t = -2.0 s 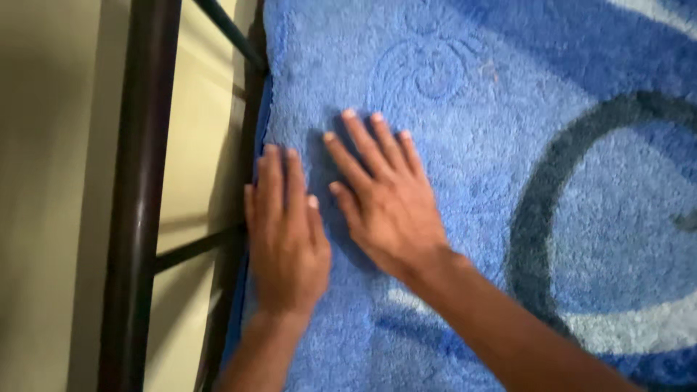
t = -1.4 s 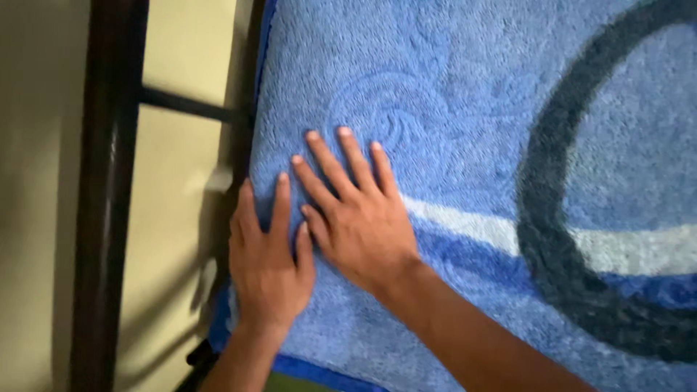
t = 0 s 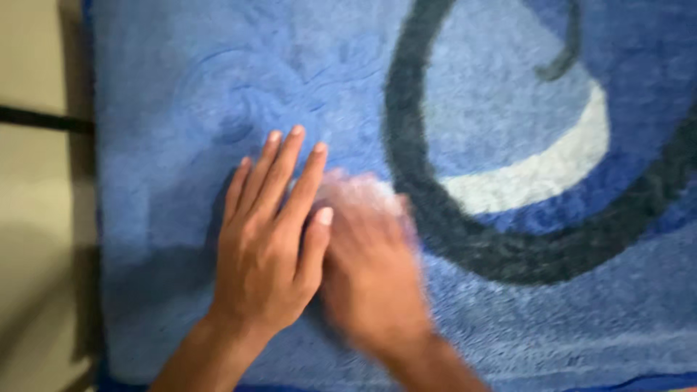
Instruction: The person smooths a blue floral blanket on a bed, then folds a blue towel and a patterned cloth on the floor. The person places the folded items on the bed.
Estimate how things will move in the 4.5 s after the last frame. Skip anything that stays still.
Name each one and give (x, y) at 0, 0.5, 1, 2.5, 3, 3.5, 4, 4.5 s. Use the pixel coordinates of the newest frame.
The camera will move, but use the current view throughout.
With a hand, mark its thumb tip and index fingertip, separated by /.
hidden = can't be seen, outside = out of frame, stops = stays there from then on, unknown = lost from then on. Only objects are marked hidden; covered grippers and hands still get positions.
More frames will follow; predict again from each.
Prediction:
blue floral blanket: (408, 169) (467, 144) (498, 146) (554, 205) (563, 213) (552, 207) (552, 212) (500, 218)
left hand: (329, 212)/(325, 148) (472, 167)/(475, 107) (367, 157)/(358, 95) (666, 371)/(660, 352) outside/(673, 364) (657, 390)/(650, 375) outside/(631, 383) (531, 386)/(535, 370)
right hand: (332, 255)/(332, 198) (509, 154)/(552, 110) (412, 179)/(427, 122) (627, 388)/(639, 342) outside/(665, 348) (679, 389)/(675, 358) outside/(661, 367) outside/(556, 374)

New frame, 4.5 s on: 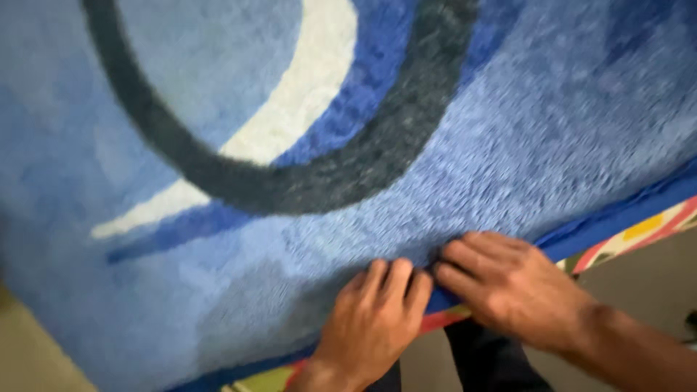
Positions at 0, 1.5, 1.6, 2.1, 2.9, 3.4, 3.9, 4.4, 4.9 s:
blue floral blanket: (327, 147) (247, 241) (248, 240) (248, 231) (356, 210) (435, 208) (471, 165) (510, 158) (470, 185)
left hand: (413, 295)/(413, 279) (198, 376)/(192, 361) (190, 384)/(178, 364) outside/(168, 367) (483, 261)/(495, 245) (562, 219)/(576, 189) (572, 210)/(577, 193) (587, 214)/(579, 197) (579, 212)/(574, 189)
right hand: (468, 300)/(443, 271) (261, 363)/(237, 345) (257, 363)/(230, 348) (262, 372)/(231, 355) (614, 202)/(603, 188) (673, 172)/(672, 155) (647, 172)/(648, 146) (679, 173)/(670, 150) outside

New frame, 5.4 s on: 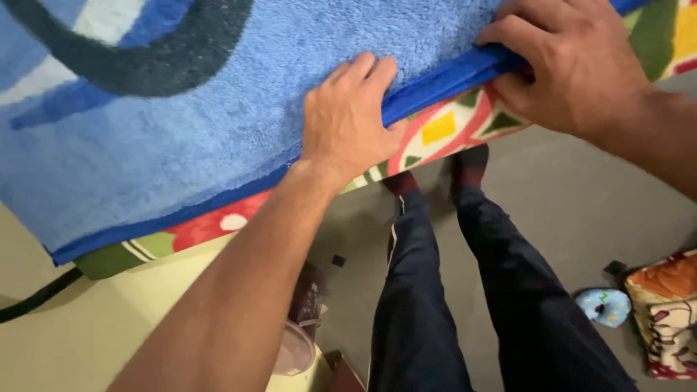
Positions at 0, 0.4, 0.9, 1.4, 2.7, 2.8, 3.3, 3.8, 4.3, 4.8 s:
blue floral blanket: (229, 87) (236, 82) (281, 57) (366, 9) outside outside outside outside outside outside
left hand: (395, 113)/(386, 83) (384, 120)/(394, 95) (472, 78)/(492, 47) (598, 11)/outside outside outside outside outside outside unknown
right hand: (500, 76)/(492, 42) (545, 50)/(541, 31) (580, 59)/outside outside outside outside outside outside outside unknown

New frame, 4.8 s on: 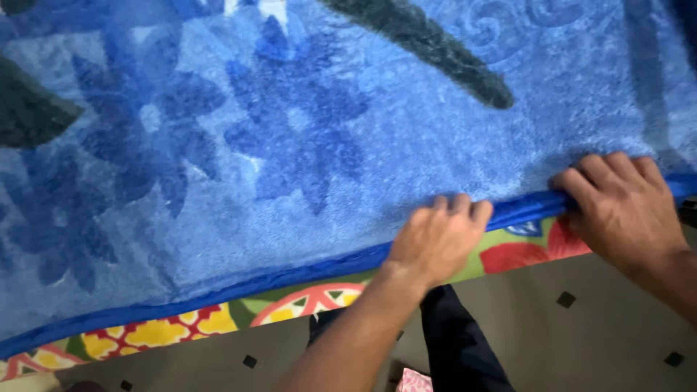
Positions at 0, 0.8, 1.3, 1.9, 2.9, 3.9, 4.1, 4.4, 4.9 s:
blue floral blanket: (321, 136) (324, 112) (333, 78) (398, 14) outside outside outside outside outside
left hand: (459, 227)/(467, 212) (537, 206)/(558, 180) (458, 98)/(454, 35) outside outside outside outside outside outside
right hand: (571, 212)/(561, 185) (639, 185)/(623, 162) (472, 38)/outside outside outside outside outside outside outside

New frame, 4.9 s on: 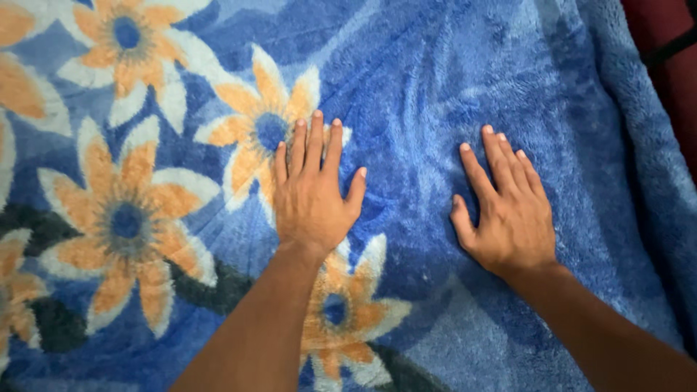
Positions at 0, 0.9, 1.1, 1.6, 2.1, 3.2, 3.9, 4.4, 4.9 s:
blue floral blanket: (365, 191) (326, 137) (317, 135) (287, 115) (293, 113) (282, 116) (267, 180) (299, 252) (243, 208)
left hand: (361, 172)/(336, 122) (360, 171)/(335, 120) (358, 172)/(333, 121) (361, 175)/(334, 125) (361, 176)/(334, 124) (359, 173)/(334, 123) (349, 167)/(335, 125) (309, 206)/(302, 160) (163, 208)/(144, 162)
right hand: (459, 197)/(466, 144) (457, 70)/(479, 18) (429, 56)/(442, 4) outside outside (431, 29)/outside (354, 219)/(357, 171) stops

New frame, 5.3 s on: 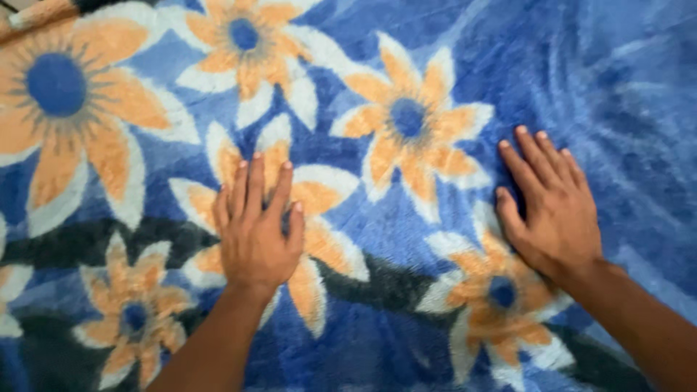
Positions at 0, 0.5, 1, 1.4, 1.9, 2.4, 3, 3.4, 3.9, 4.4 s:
blue floral blanket: (354, 191) (295, 180) (288, 166) (328, 118) (314, 118) (306, 130) (301, 137) (300, 140) (311, 135) (381, 133)
left hand: (297, 208)/(287, 164) (290, 207)/(281, 165) (235, 152)/(233, 103) (189, 63)/(167, 16) (177, 41)/(144, 0) (229, 121)/(228, 77) (265, 159)/(282, 112) (264, 101)/(266, 54) (284, 100)/(288, 51) (377, 139)/(388, 82)
right hand: (495, 191)/(500, 141) (301, 199)/(313, 151) (307, 188)/(325, 144) (309, 192)/(325, 144) (311, 191)/(328, 146) (309, 189)/(326, 145) (307, 187)/(325, 142) (311, 188)/(329, 145) (309, 187)/(325, 144) (305, 189)/(327, 148)

